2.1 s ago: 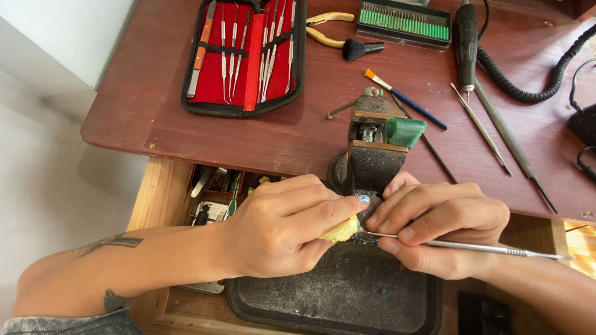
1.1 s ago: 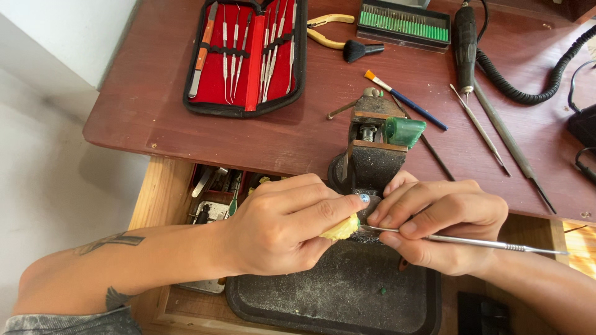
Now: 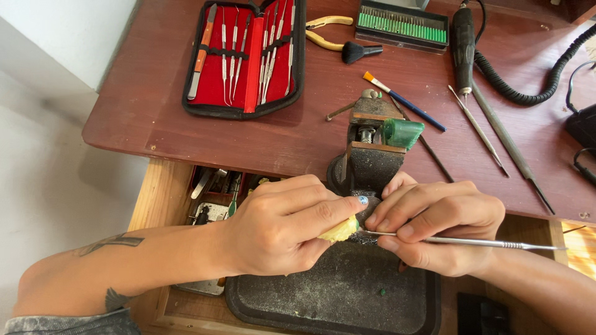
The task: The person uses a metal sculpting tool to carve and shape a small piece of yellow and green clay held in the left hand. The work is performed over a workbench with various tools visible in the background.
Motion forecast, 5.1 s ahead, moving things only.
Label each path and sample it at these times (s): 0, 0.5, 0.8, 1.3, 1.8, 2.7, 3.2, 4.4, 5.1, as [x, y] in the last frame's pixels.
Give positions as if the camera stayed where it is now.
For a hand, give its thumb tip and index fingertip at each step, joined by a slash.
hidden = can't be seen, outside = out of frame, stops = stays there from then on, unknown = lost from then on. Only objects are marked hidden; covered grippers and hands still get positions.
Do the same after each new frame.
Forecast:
yellow dental model with green wax: [339, 230] [338, 222] [342, 214] [343, 214] [344, 215] [344, 215] [344, 215] [344, 215] [338, 208]
double-ended metal sculpting tool: [464, 241] [469, 235] [470, 241] [458, 261] [458, 261] [459, 264] [461, 265] [461, 268] [472, 232]
left hand: [334, 216]/[356, 203] [347, 221]/[362, 205] [352, 225]/[365, 201] [353, 228]/[365, 201] [352, 229]/[365, 201] [353, 226]/[364, 200] [353, 225]/[364, 202] [353, 226]/[364, 203] [349, 210]/[368, 179]
right hand: [383, 248]/[403, 243] [391, 247]/[411, 238] [402, 246]/[417, 238] [387, 249]/[400, 252] [388, 247]/[400, 250] [389, 248]/[402, 254] [388, 245]/[401, 254] [387, 244]/[401, 249] [394, 242]/[412, 232]

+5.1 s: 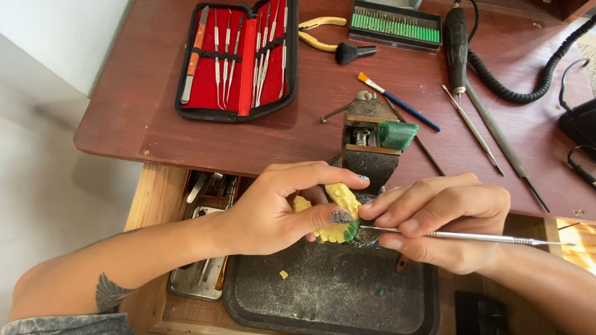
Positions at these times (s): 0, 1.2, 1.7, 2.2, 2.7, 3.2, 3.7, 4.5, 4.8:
left hand: [344, 215]/[363, 184] [343, 225]/[363, 193] [341, 223]/[361, 191] [342, 224]/[362, 192] [344, 223]/[363, 190] [341, 223]/[362, 188] [345, 222]/[357, 193] [342, 221]/[354, 196] [340, 213]/[357, 186]

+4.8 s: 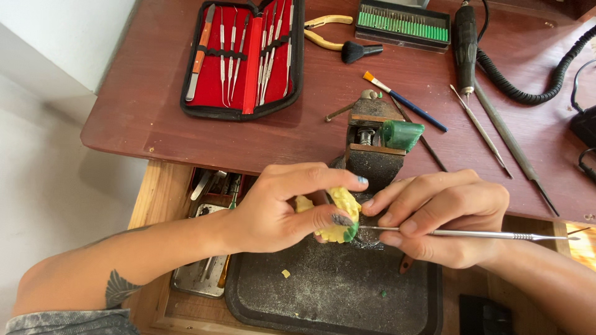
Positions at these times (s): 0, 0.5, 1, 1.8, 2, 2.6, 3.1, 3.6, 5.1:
yellow dental model with green wax: [334, 214] [336, 211] [336, 210] [336, 209] [335, 209] [336, 209] [335, 210] [336, 209] [330, 243]
double-ended metal sculpting tool: [472, 234] [465, 236] [467, 225] [467, 227] [467, 227] [468, 226] [468, 227] [468, 229] [472, 247]
left hand: [342, 211]/[359, 184] [344, 204]/[364, 175] [345, 202]/[363, 178] [344, 203]/[361, 177] [344, 203]/[361, 177] [344, 203]/[360, 178] [345, 203]/[360, 177] [341, 204]/[359, 176] [348, 228]/[356, 203]
right hand: [387, 240]/[407, 237] [392, 242]/[404, 232] [384, 235]/[400, 227] [381, 238]/[401, 230] [380, 237]/[400, 229] [380, 233]/[398, 227] [383, 234]/[400, 229] [379, 232]/[399, 226] [396, 251]/[410, 243]

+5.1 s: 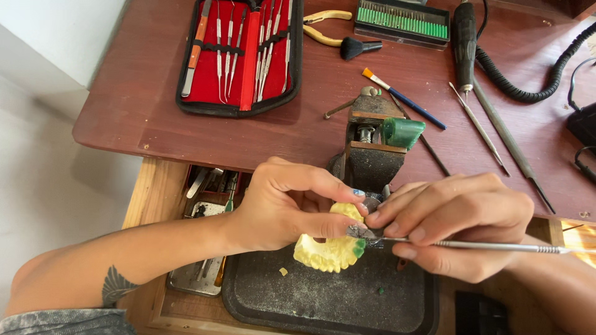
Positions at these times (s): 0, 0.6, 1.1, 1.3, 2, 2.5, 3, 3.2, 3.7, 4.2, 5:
double-ended metal sculpting tool: [475, 246] [478, 227] [476, 220] [476, 218] [474, 213] [479, 243] [481, 243] [478, 220] [477, 218] [478, 219] [479, 230]
left hand: [350, 227]/[358, 202] [363, 215]/[362, 196] [360, 218]/[364, 195] [360, 220]/[364, 194] [361, 214]/[361, 198] [364, 214]/[359, 199] [362, 214]/[359, 199] [361, 214]/[363, 196] [361, 218]/[362, 197] [360, 218]/[362, 197] [356, 217]/[359, 197]
right hand: [397, 250]/[413, 242] [394, 244]/[410, 236] [398, 246]/[411, 232] [400, 247]/[412, 234] [400, 245]/[413, 229] [402, 251]/[413, 244] [402, 247]/[414, 240] [405, 244]/[415, 231] [399, 245]/[411, 229] [400, 246]/[412, 231] [400, 253]/[414, 240]

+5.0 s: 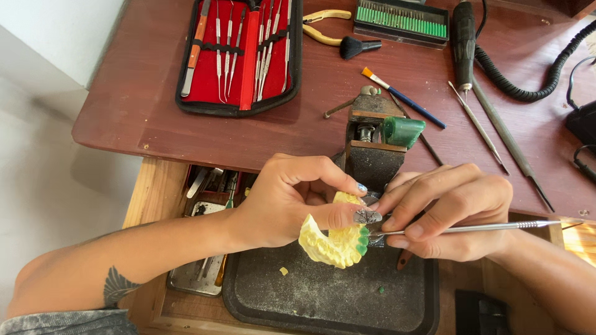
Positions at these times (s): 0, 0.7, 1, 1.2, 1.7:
double-ended metal sculpting tool: [479, 228] [476, 230] [476, 234] [473, 241] [473, 250]
left hand: [356, 216]/[359, 195] [349, 216]/[352, 193] [348, 213]/[351, 193] stops
right hand: [400, 251]/[414, 239] [399, 247]/[414, 240] [400, 248]/[410, 243] [395, 247]/[409, 244] [386, 248]/[406, 248]

